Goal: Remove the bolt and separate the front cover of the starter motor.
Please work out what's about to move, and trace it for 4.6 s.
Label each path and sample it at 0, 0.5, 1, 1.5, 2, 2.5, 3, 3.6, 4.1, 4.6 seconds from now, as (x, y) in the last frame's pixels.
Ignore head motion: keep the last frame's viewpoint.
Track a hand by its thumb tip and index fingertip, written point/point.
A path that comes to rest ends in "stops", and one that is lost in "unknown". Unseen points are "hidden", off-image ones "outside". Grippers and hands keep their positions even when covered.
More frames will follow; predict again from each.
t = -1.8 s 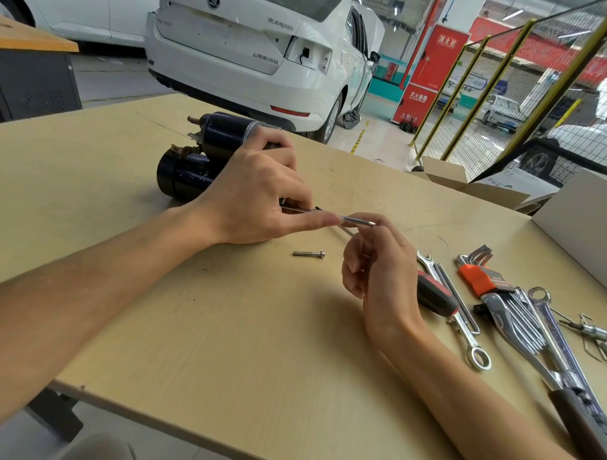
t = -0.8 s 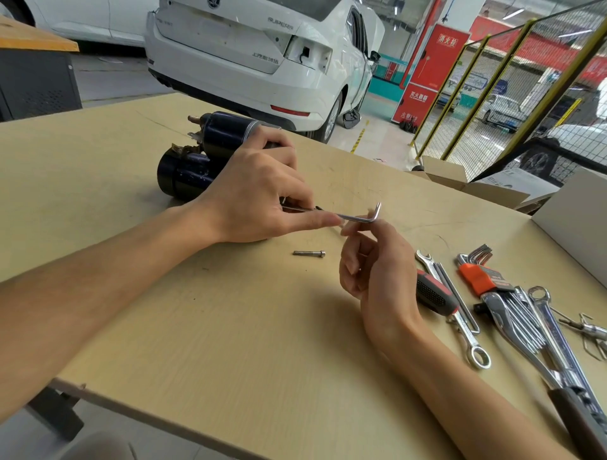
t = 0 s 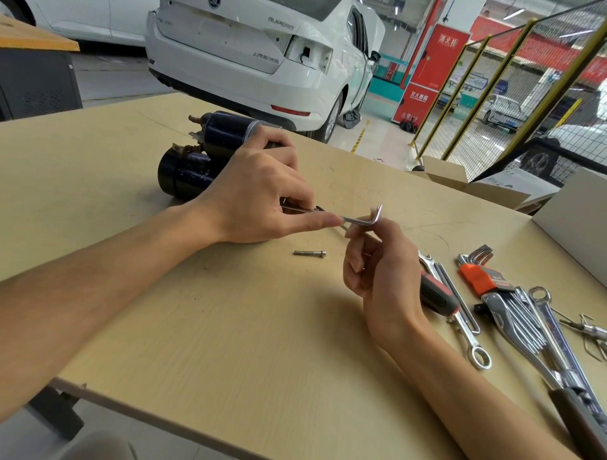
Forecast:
right hand: (366, 219)/(346, 238) (357, 241)/(339, 244) (374, 205)/(352, 245) (358, 238)/(344, 240) (360, 220)/(346, 246) (366, 217)/(345, 241) (353, 233)/(342, 228) (359, 237)/(342, 238) (370, 208)/(345, 243) (361, 228)/(347, 223)

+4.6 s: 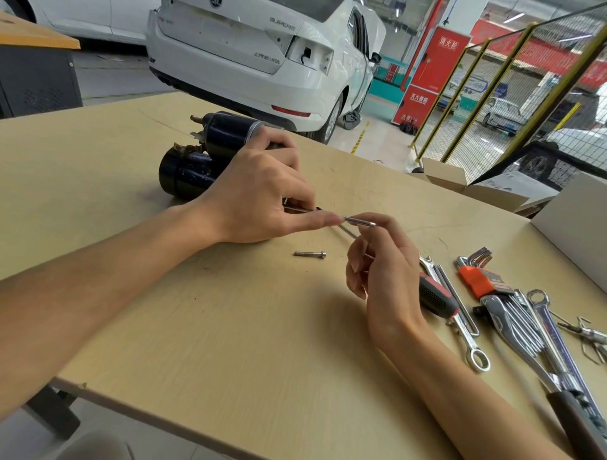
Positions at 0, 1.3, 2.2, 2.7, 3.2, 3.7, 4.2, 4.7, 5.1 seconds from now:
black and silver starter motor: (218, 161) (218, 161) (219, 161) (219, 161) (219, 162) (219, 161) (219, 161) (217, 161) (246, 180)
silver L-shaped hex key: (347, 219) (339, 215) (337, 218) (347, 222) (339, 214) (343, 215) (335, 218) (329, 227) (330, 221)
left hand: (338, 213)/(311, 214) (336, 214)/(308, 212) (338, 218)/(309, 215) (337, 214)/(306, 215) (334, 213)/(307, 213) (338, 215)/(309, 217) (332, 227)/(301, 218) (328, 238)/(304, 216) (271, 118)/(270, 124)
right hand: (362, 230)/(348, 225) (358, 234)/(333, 238) (366, 228)/(341, 248) (359, 234)/(341, 233) (357, 237)/(336, 243) (372, 213)/(350, 255) (368, 199)/(349, 248) (349, 224)/(344, 254) (359, 227)/(352, 255)

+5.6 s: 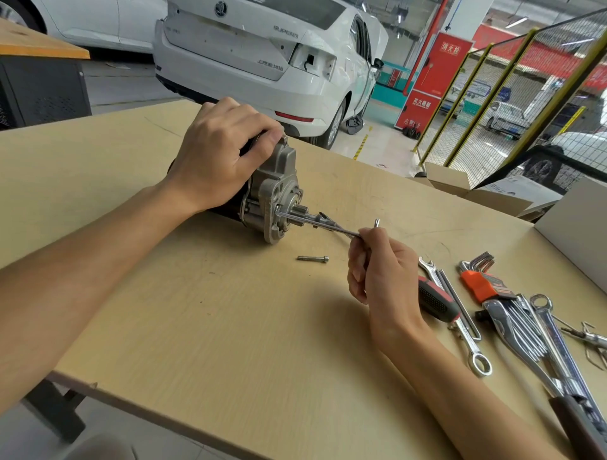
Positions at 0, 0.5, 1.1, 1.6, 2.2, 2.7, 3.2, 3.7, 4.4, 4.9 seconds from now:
black and silver starter motor: (251, 187) (251, 187) (252, 189) (225, 171) stops
silver L-shaped hex key: (332, 228) (333, 226) (333, 225) (332, 225) (345, 226) (342, 224) (347, 223) (347, 222) (343, 223) (348, 233)
left hand: (274, 124)/(272, 131) (274, 126)/(272, 133) (302, 156)/(278, 136) (337, 229)/(320, 213) (334, 217)/(310, 215) (334, 219)/(306, 212) (335, 220)/(309, 213) (335, 216)/(309, 214) (335, 220)/(310, 213) (336, 224)/(308, 216)
right hand: (360, 236)/(352, 261) (362, 233)/(352, 260) (359, 225)/(342, 252) (360, 220)/(337, 241) (358, 244)/(334, 238) (364, 230)/(346, 244) (366, 223)/(345, 250) (359, 243)/(340, 238) (365, 227)/(345, 244) (375, 214)/(342, 225)

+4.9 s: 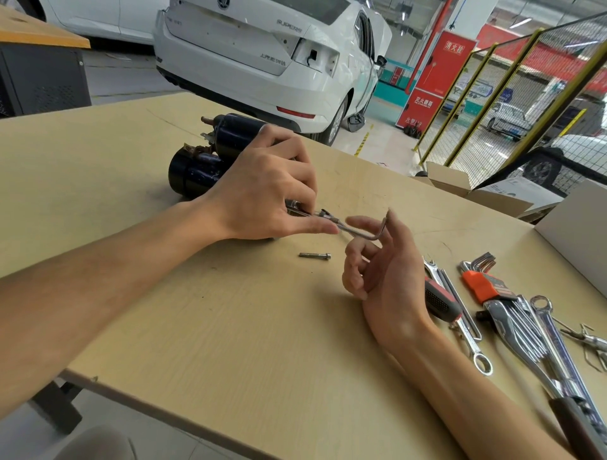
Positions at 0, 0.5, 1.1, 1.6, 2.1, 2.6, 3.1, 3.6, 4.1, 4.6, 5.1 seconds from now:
black and silver starter motor: (227, 165) (258, 181) (242, 180) (243, 180) (245, 182) (245, 181) (245, 181) (247, 181) (256, 185) (251, 192) (247, 194)
silver L-shaped hex key: (351, 230) (343, 219) (344, 205) (294, 211) (293, 219) (315, 212) (308, 202) (348, 197) (351, 232) (344, 234) (344, 233)
silver socket-head bolt: hidden (287, 216) hidden hidden hidden hidden hidden (305, 202) (322, 245) (315, 249) (320, 247)
left hand: (340, 221)/(311, 212) (311, 209)/(309, 140) (255, 198)/(301, 154) (264, 201)/(303, 152) (262, 198)/(302, 153) (264, 198)/(304, 153) (265, 199)/(303, 153) (265, 192)/(305, 155) (298, 156)/(296, 127) (297, 148)/(278, 149) (289, 140)/(271, 148)
right hand: (379, 212)/(345, 222) (371, 208)/(344, 209) (333, 200)/(316, 217) (289, 200)/(291, 205) (283, 205)/(287, 209) (292, 205)/(297, 204) (281, 203)/(284, 208) (321, 198)/(319, 204) (332, 241)/(336, 244) (313, 253)/(327, 255) (320, 248)/(331, 242)

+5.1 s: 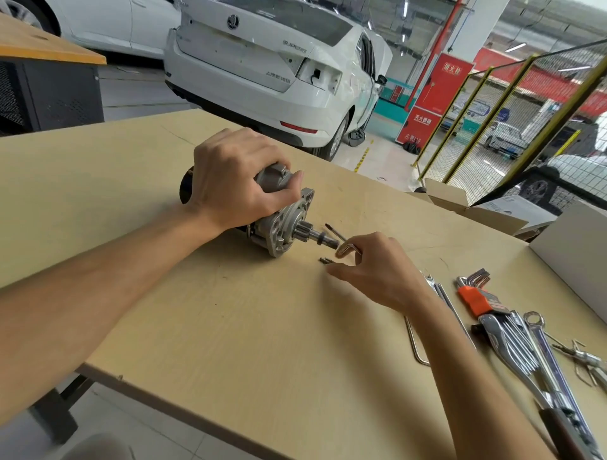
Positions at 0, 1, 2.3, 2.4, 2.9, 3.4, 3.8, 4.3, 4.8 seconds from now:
black and silver starter motor: (258, 209) (255, 201) (258, 216) (257, 217) (249, 222) (250, 223) (242, 225) stops
silver L-shaped hex key: (347, 247) (341, 236) (347, 207) (344, 208) (332, 214) (335, 212) (329, 214) (324, 212) (324, 218)
silver socket-head bolt: (327, 263) hidden (339, 257) stops
silver socket-head bolt: (326, 260) (346, 255) stops
left hand: (299, 161)/(282, 167) (274, 110)/(273, 159) (300, 169)/(291, 183) (300, 169)/(286, 185) (310, 173)/(288, 166) (306, 215)/(333, 155) (293, 215)/(315, 202) (292, 222)/(310, 206) (299, 215)/(304, 208)
right hand: (324, 261)/(334, 255) (315, 232)/(327, 233) (390, 197)/(364, 207) (385, 198)/(360, 206) (361, 214)/(342, 220) (365, 206)/(346, 232) (359, 207)/(341, 235) (353, 207)/(336, 235) (354, 212)/(329, 235)

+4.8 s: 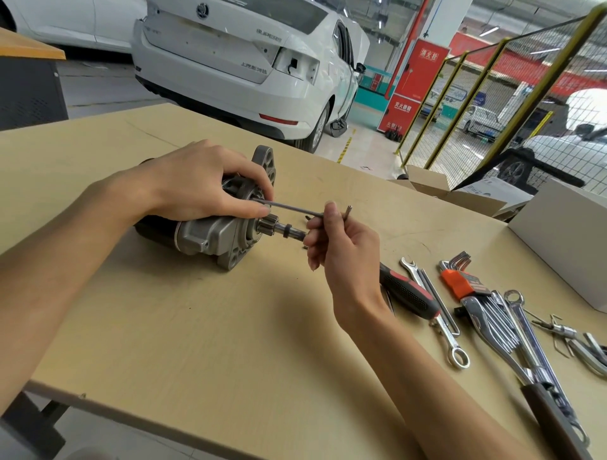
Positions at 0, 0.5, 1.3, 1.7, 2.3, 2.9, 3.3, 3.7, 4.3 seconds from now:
right hand: (331, 202)/(306, 228) (331, 202)/(308, 237) (322, 200)/(300, 227) (317, 204)/(303, 217) (335, 189)/(336, 242) (321, 228)/(312, 238) (319, 210)/(320, 219) (325, 206)/(335, 255) (327, 198)/(327, 241)

